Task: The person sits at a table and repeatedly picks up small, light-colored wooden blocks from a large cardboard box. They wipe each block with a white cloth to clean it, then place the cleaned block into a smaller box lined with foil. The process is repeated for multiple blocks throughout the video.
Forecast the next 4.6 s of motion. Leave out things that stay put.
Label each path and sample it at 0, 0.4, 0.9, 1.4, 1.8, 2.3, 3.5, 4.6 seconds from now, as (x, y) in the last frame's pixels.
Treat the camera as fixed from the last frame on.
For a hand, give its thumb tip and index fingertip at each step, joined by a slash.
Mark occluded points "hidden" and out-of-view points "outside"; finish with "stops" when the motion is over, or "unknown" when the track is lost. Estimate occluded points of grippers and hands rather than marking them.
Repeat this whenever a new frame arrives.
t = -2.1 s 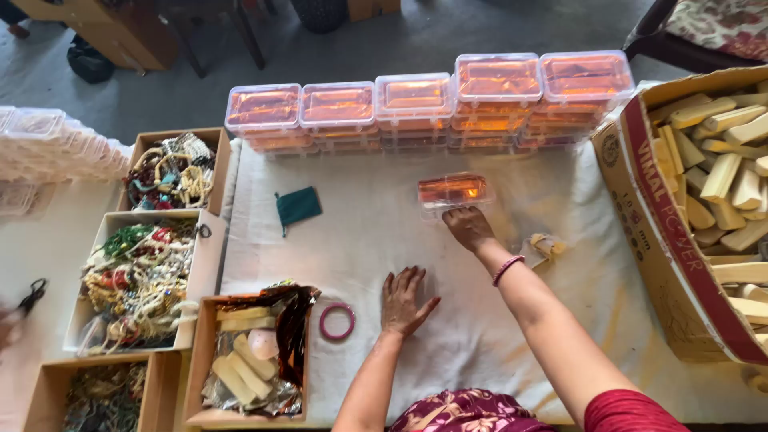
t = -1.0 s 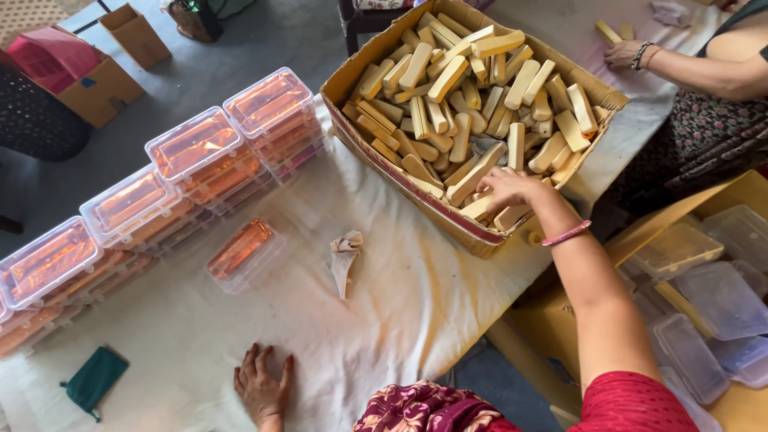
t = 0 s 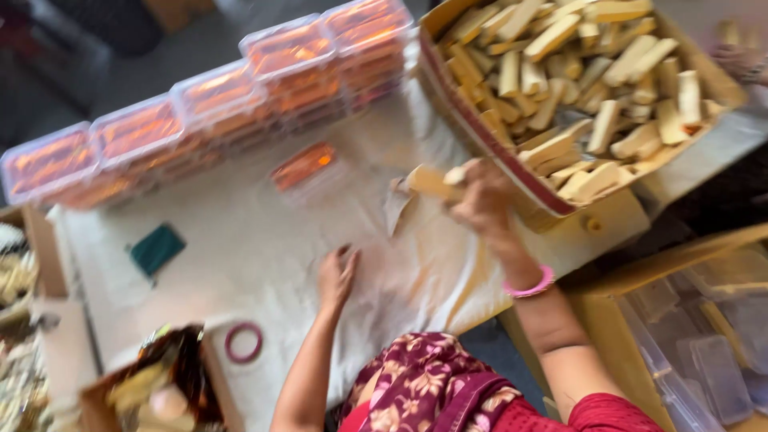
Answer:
small white cloth: (397, 202) (392, 221) (323, 259) (309, 256) (307, 260) (334, 248) (316, 252) (330, 252)
light wooden block: (432, 184) (322, 274) (306, 273) (303, 294) (312, 297) (324, 301) (328, 244) (328, 244)
light wooden block: (456, 176) (368, 283) (368, 283) (368, 283) (368, 283) (368, 283) hidden (352, 272)
left hand: (356, 254)/(346, 246) (327, 251)/(325, 246) (315, 247)/(316, 234) (315, 250)/(324, 240) (326, 257)/(327, 239) (344, 255)/(348, 243) (322, 247)/(338, 235) (345, 250)/(357, 242)
right hand: (443, 201)/(461, 173) (379, 217)/(393, 187) (339, 270)/(322, 255) (327, 266)/(316, 245) (321, 284)/(314, 257) (344, 244)/(337, 237) (329, 269)/(318, 248) (337, 232)/(334, 233)

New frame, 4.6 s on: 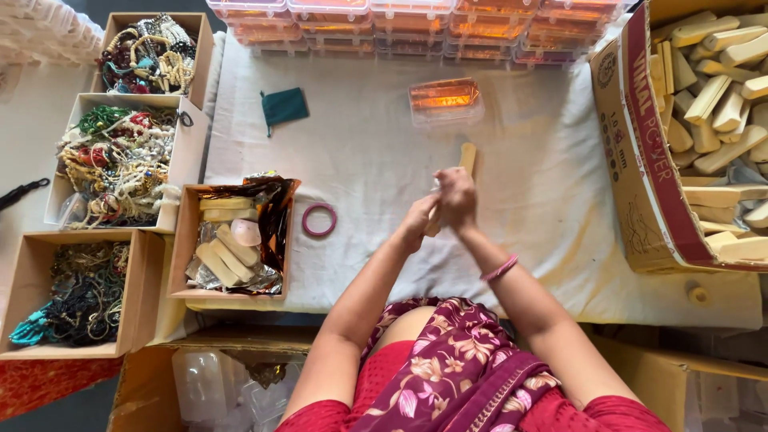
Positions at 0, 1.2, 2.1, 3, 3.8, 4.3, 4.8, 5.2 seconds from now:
small white cloth: (438, 186) (430, 185) (435, 183) hidden (455, 185) (447, 183) (447, 180) (444, 197)
light wooden block: (434, 218) (425, 215) hidden (413, 201) (440, 221) (433, 213) (433, 210) (432, 223)
left hand: (437, 195)/(450, 194) (426, 188)/(434, 177) (421, 187)/(435, 179) (404, 183)/(401, 179) (443, 200)/(448, 193) (443, 201)/(448, 193) (432, 195)/(439, 189) (438, 204)/(448, 202)
right hand: (445, 174)/(438, 174) (432, 204)/(429, 190) (415, 209)/(417, 188) (432, 205)/(429, 202) (461, 169)/(461, 157) (457, 163)/(452, 162) (457, 165)/(449, 175) (439, 196)/(438, 198)

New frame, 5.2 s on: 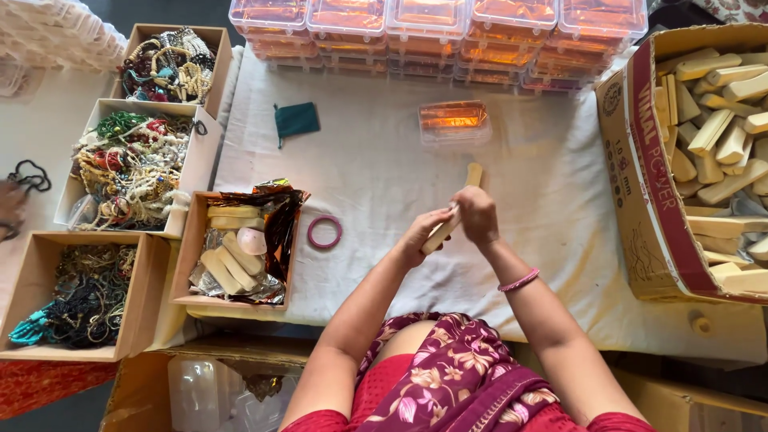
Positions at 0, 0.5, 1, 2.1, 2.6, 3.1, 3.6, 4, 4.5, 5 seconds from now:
small white cloth: (454, 206) (456, 189) (428, 232) (434, 215) (436, 224) (437, 217) (425, 232) (439, 211) (425, 223) (432, 209)
light wooden block: (440, 232) (433, 234) (422, 246) hidden (426, 239) (423, 245) (434, 222) (426, 227) (433, 216) (419, 232)
left hand: (447, 214)/(456, 212) (431, 203)/(446, 207) (427, 222)/(437, 223) (426, 222)/(435, 223) (426, 220)/(434, 223) (427, 222)/(433, 227) (404, 205)/(438, 219) (422, 218)/(429, 209) (408, 213)/(432, 222) (397, 209)/(428, 223)
right hand: (448, 205)/(448, 207) (436, 214)/(435, 197) (422, 239)/(421, 209) (426, 243)/(425, 222) (440, 221)/(435, 216) (429, 237)/(424, 224) (431, 244)/(420, 238) (452, 216)/(447, 206) (435, 237)/(421, 228) (435, 223)/(424, 213)

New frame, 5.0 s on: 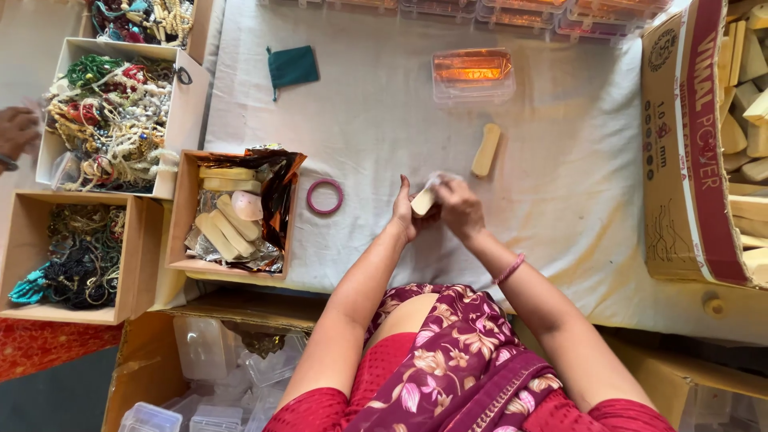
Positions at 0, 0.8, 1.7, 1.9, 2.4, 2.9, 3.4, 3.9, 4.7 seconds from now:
small white cloth: (439, 181) (441, 183) (430, 174) (431, 173) (444, 164) (476, 168) (409, 187) (415, 173) (418, 172)
light wooden block: (486, 150) (486, 150) (486, 150) (486, 150) (486, 150) (463, 162) (418, 172) (406, 205) (412, 201)
light wooden block: (424, 200) (430, 202) (422, 198) (424, 195) (428, 196) (430, 171) hidden hidden hidden
left hand: (401, 175)/(434, 192) (430, 182)/(439, 191) (419, 173)/(432, 192) (432, 178)/(435, 185) (422, 176)/(437, 183) (448, 182)/(444, 166) (394, 158)/(417, 154) (407, 171)/(414, 155) (397, 157)/(432, 158)
right hand: (441, 197)/(431, 185) (445, 183)/(441, 172) (434, 189)/(428, 176) (437, 181)/(433, 170) (453, 177)/(444, 167) (465, 174)/(474, 169) (421, 204)/(424, 197) (418, 207)/(405, 197) (422, 186)/(416, 170)

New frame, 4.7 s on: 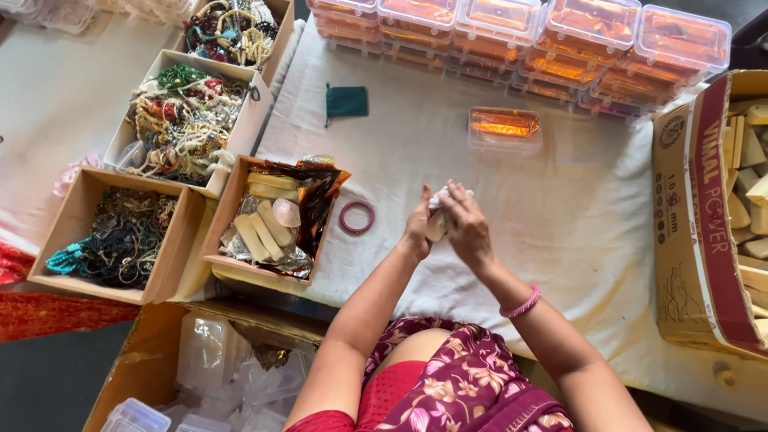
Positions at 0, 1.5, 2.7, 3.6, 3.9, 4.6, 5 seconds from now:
small white cloth: (444, 198) (458, 223) hidden (478, 216) (435, 231) (442, 206) (490, 208)
light wooden block: (436, 224) (454, 208) (449, 218) (463, 233) (437, 206) (446, 197) (463, 222)
left hand: (424, 186)/(455, 192) (442, 198)/(451, 191) (444, 209)/(452, 206) (466, 221)/(468, 213) (428, 201)/(429, 189) (435, 195)/(443, 187) (462, 211)/(466, 203)
right hand: (446, 211)/(443, 195) (451, 221)/(462, 199) (459, 234)/(460, 229) (489, 204)/(482, 195) (438, 241)/(440, 220) (444, 226)/(447, 206) (507, 197)/(496, 196)

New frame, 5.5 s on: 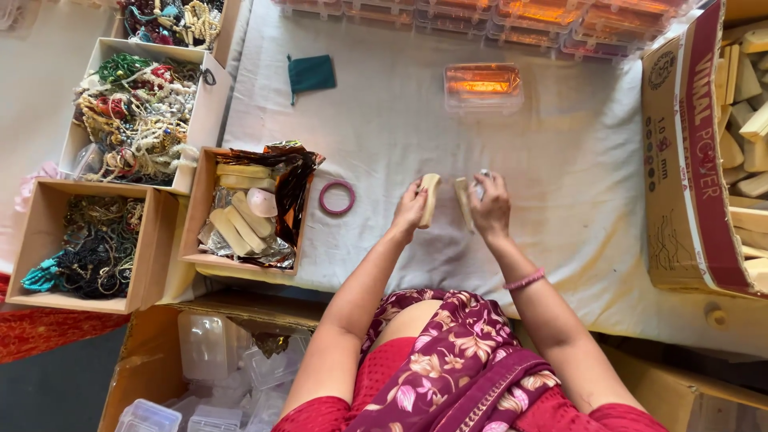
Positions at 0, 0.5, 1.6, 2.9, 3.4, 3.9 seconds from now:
small white cloth: (481, 186) (443, 186) (463, 208) (446, 218) (446, 173) (450, 168)
light wooden block: (427, 200) (444, 174) (430, 206) (428, 194) (434, 215) (437, 212)
light wooden block: (463, 204) hidden (452, 207) (438, 194) (442, 219) (445, 217)
left hand: (425, 188)/(426, 178) (435, 178)/(444, 170) (437, 207)/(407, 179) (417, 182)/(437, 179) (433, 194)/(447, 199) (436, 192)/(450, 196)
right hand: (473, 181)/(474, 177) (429, 209)/(433, 184) (449, 217)/(462, 204) (450, 222)/(444, 203) (431, 183)/(444, 154) (438, 177)/(454, 148)

